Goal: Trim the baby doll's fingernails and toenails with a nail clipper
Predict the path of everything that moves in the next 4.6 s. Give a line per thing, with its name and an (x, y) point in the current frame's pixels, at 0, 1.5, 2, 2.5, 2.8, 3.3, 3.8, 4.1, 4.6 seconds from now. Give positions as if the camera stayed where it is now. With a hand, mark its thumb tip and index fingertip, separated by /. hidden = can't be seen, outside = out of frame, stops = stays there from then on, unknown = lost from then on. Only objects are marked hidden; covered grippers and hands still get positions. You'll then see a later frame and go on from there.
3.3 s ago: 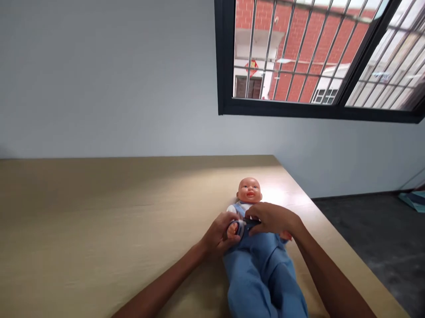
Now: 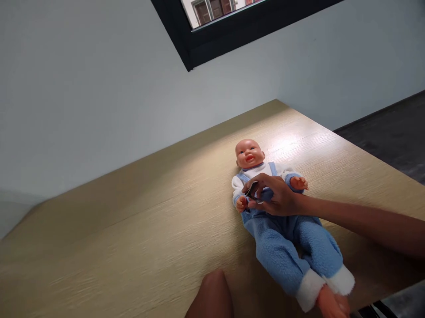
metal nail clipper: (252, 190) (256, 194) (252, 200) (253, 188) (258, 179) (267, 175) (269, 176) stops
right hand: (248, 206)/(249, 194) (253, 213)/(247, 198) (255, 222)/(247, 201) (254, 207)/(253, 192) (257, 201)/(256, 186) (255, 197)/(256, 181) (251, 202)/(248, 200) (249, 204)/(249, 204) (247, 206)/(252, 201)

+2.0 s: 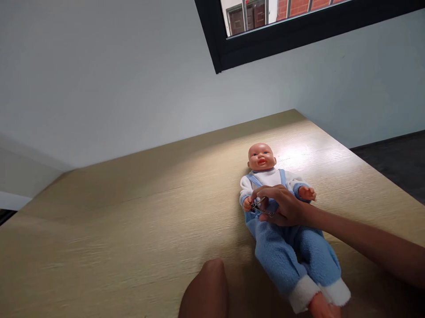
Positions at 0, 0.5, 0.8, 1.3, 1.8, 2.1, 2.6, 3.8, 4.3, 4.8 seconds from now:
metal nail clipper: (256, 203) (261, 199) (265, 191) (262, 190) (256, 195) (257, 199) (258, 198) (255, 201) (257, 201) (259, 200)
right hand: (260, 220)/(255, 200) (261, 207)/(262, 193) (265, 202)/(266, 187) (262, 199)/(266, 183) (257, 202)/(256, 199) (256, 204)/(256, 203) (254, 206)/(258, 202) (256, 205)/(252, 204) (256, 205)/(254, 202) (255, 206)/(255, 200)

